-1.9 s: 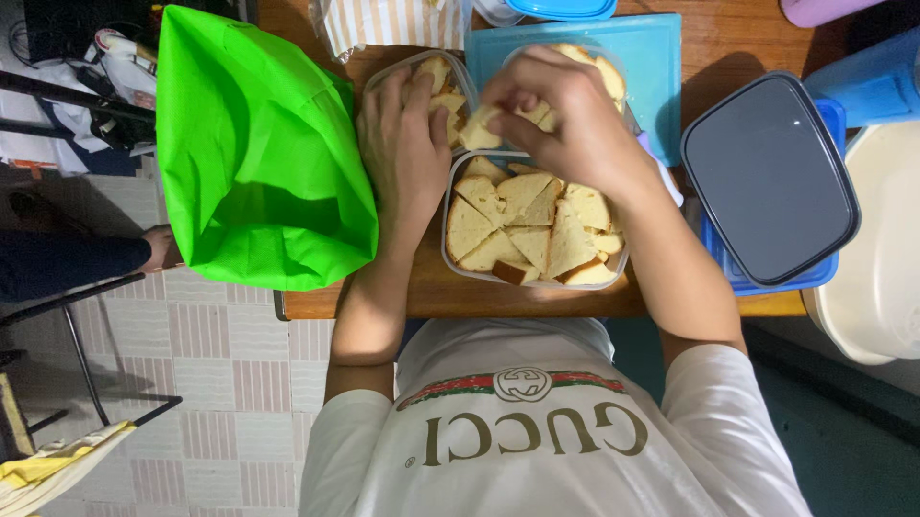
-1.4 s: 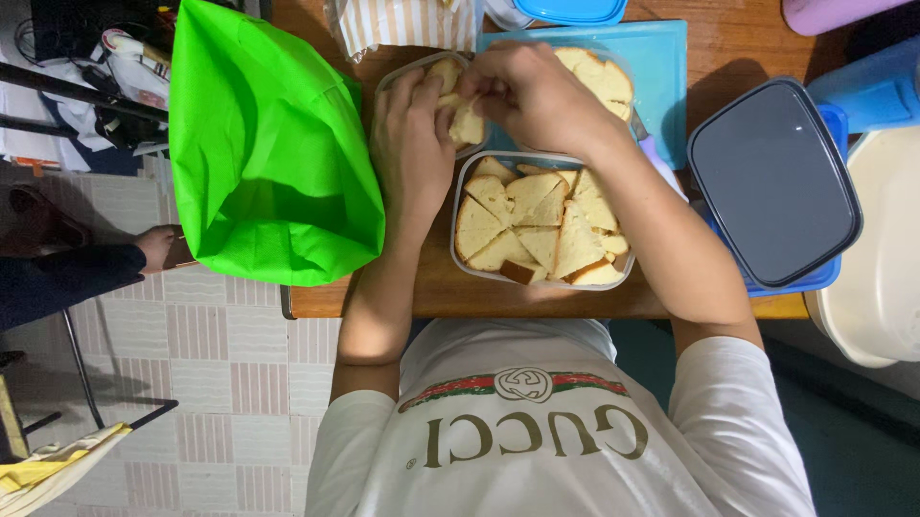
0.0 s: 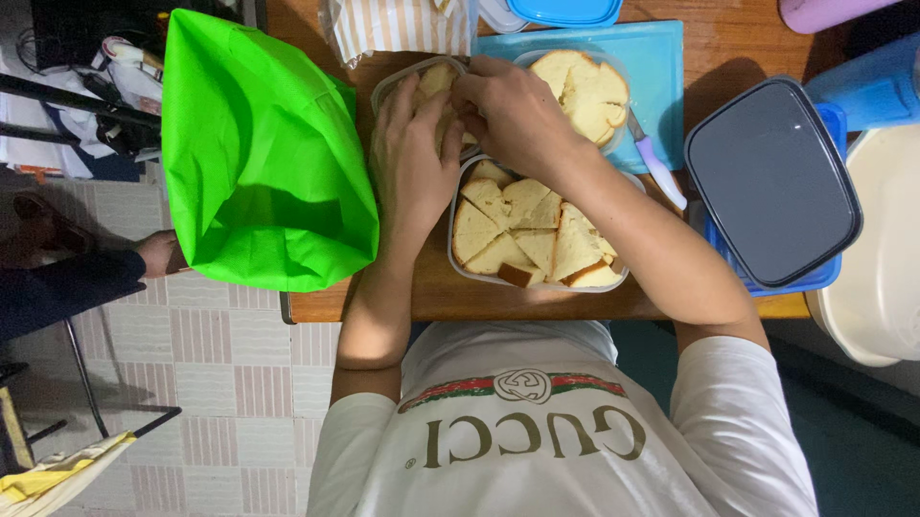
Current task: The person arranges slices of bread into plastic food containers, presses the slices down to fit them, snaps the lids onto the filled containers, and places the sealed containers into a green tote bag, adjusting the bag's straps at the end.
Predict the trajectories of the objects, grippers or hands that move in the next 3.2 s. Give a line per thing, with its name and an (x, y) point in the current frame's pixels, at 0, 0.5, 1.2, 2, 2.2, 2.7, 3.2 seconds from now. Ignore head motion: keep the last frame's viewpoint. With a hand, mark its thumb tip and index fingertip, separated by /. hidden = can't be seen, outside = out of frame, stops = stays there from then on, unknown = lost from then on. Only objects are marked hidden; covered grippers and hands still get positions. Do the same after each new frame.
left hand: (451, 127)/(442, 87) (447, 132)/(443, 94) (450, 127)/(442, 88) (471, 134)/(436, 105) (459, 124)/(440, 105) (461, 81)/(454, 67) (456, 86)/(451, 72)
right hand: (465, 118)/(464, 105) (473, 130)/(454, 110) (493, 133)/(463, 118) (489, 132)/(460, 99) (493, 135)/(462, 101) (496, 188)/(476, 158) (488, 212)/(487, 183)

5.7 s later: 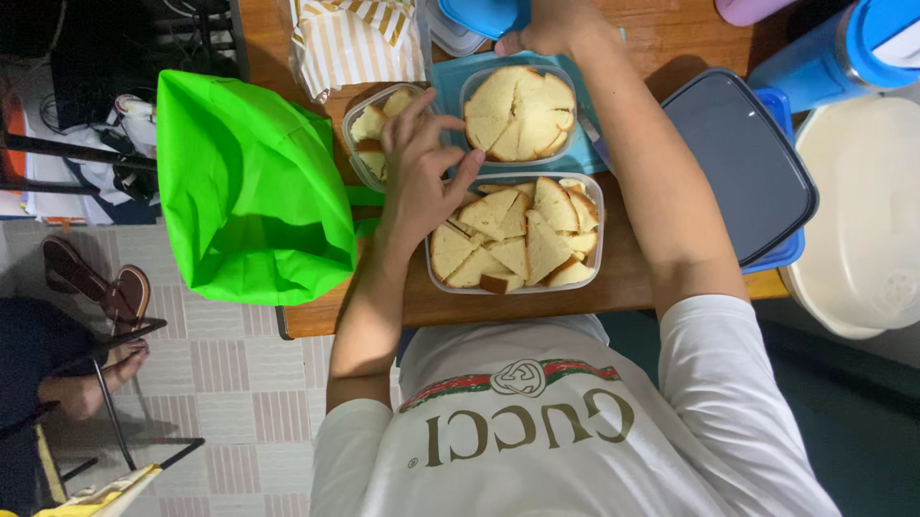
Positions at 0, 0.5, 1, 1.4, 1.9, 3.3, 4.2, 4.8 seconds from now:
light blue square lid: (483, 13) (488, 31) (495, 52) (507, 107) (509, 117) (506, 116) (505, 106) (509, 106)
left hand: (481, 154)/(464, 163) (412, 119)/(407, 112) (438, 54)/(422, 10) (455, 95)/(446, 75) (461, 105)/(453, 88) (471, 107)/(455, 103) (462, 66)/(456, 48) (490, 77)/(465, 50)

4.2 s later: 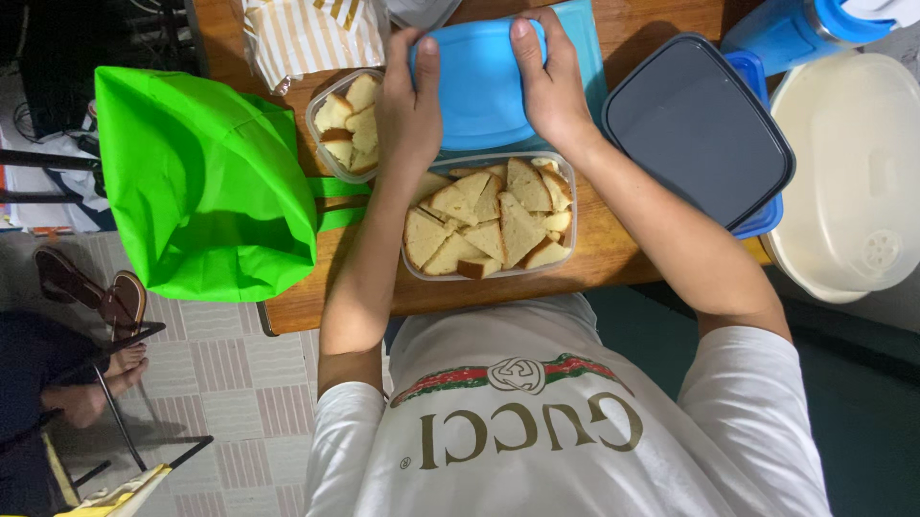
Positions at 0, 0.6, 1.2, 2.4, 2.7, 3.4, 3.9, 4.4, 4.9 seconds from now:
dark gray rectangular lid: (699, 136) (699, 136) (699, 136) (626, 165) (540, 184) (495, 213) (489, 220) stops
left hand: (428, 45)/(423, 28) (457, 55)/(432, 29) (486, 93)/(442, 42) (529, 178)/(524, 149) (422, 203)/(417, 173) (414, 194)/(397, 169) (403, 200)/(400, 181) (403, 213)/(404, 192) (411, 218)/(404, 176)
right hand: (519, 33)/(514, 25) (519, 27)/(512, 24) (502, 46)/(518, 39) (575, 184)/(559, 145) (622, 157)/(678, 91) (571, 173)/(578, 142) (575, 180)/(573, 150) (572, 190)/(572, 159) (571, 190)/(572, 152)

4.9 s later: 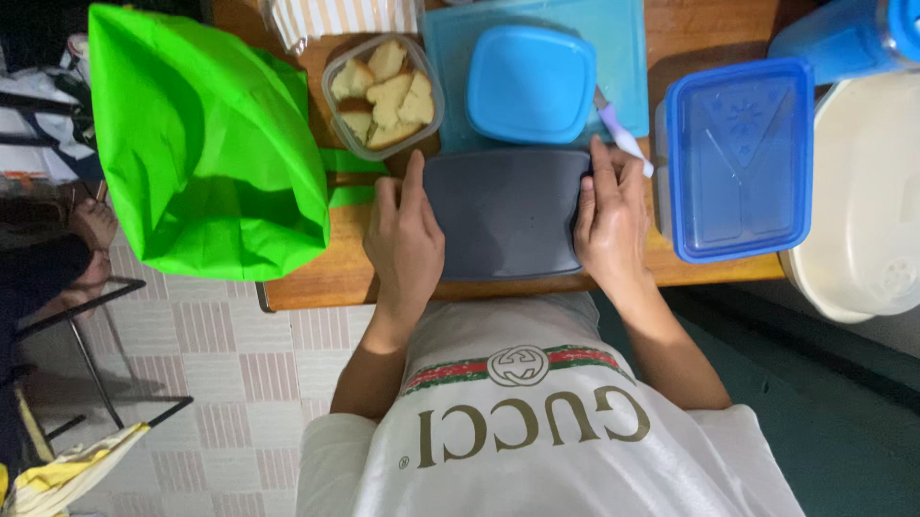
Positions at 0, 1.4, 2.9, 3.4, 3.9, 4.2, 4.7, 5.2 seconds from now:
light gray square lid: outside outside hidden outside outside (421, 63) (401, 94) (394, 95)
left hand: (419, 198)/(416, 153) (520, 235)/(489, 167) (521, 209)/(502, 154) (430, 166)/(410, 132) (432, 144)/(336, 62) (437, 149)/(329, 69) (399, 125)/(324, 68) (360, 82)/(341, 51)
right hand: (589, 182)/(595, 142) (561, 211)/(575, 170) unknown

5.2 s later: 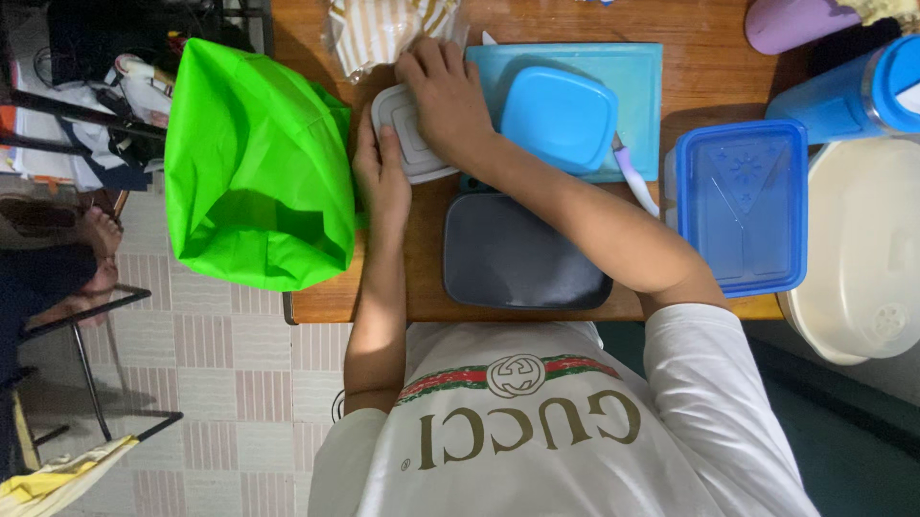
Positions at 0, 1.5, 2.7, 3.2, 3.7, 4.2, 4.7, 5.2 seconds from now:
green tote bag: (259, 169) (259, 169) (259, 169) (328, 114) (314, 101) (308, 155) (299, 157) (301, 147)
large clear rectangular container: hidden hidden hidden (380, 306) (366, 252) (329, 211) (303, 198) (277, 213)
dark gray rectangular lid: (526, 253) (526, 253) (515, 259) (403, 243) (370, 193) (319, 158) (298, 151) (269, 162)
light gray square lid: (420, 132) (416, 135) (417, 109) stops
left hand: (387, 118)/(372, 89) (387, 104)/(380, 93) (232, 193)/(200, 171) (293, 221)/(281, 190) (352, 226)/(317, 190) (332, 243)/(257, 188) (296, 233)/(206, 201) (312, 237)/(270, 228)
right hand: (422, 94)/(400, 66) (398, 87)/(418, 25) (532, 234)/(516, 177) (451, 202)/(420, 232) (431, 223)/(437, 137) (404, 242)/(358, 174) (381, 217)/(317, 170) (341, 219)/(294, 194)

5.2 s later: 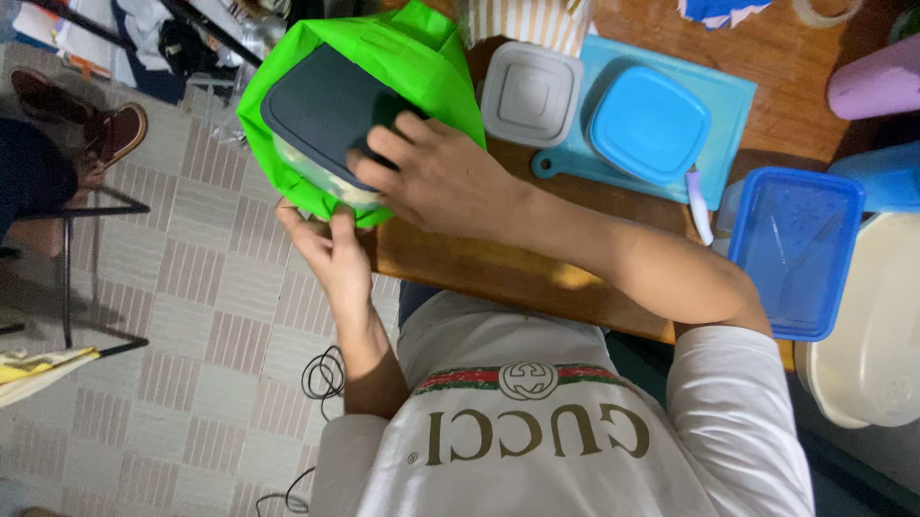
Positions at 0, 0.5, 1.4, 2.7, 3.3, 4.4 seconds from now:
green tote bag: (362, 112) (361, 118) (385, 111) (400, 135) (403, 117) (403, 111)
large clear rectangular container: (328, 172) (314, 178) (353, 177) hidden hidden hidden
dark gray rectangular lid: (342, 118) (328, 128) (374, 125) (414, 166) hidden hidden
light blue square lid: (648, 124) (648, 124) (648, 124) (619, 150) (430, 164) (407, 149)
light gray square lid: (532, 93) (532, 93) (532, 93) (532, 93) (532, 93) (507, 171)
left hand: (344, 205)/(304, 185) (320, 205)/(297, 196) (278, 172)/(318, 154) (378, 184)/(339, 167) (422, 89)/(410, 59) (395, 79)/(382, 67)
right hand: (387, 194)/(351, 157) (350, 202)/(348, 178) (398, 195)/(367, 159) (623, 146)/(660, 111) (414, 153)/(461, 103) (536, 145)/(555, 136)

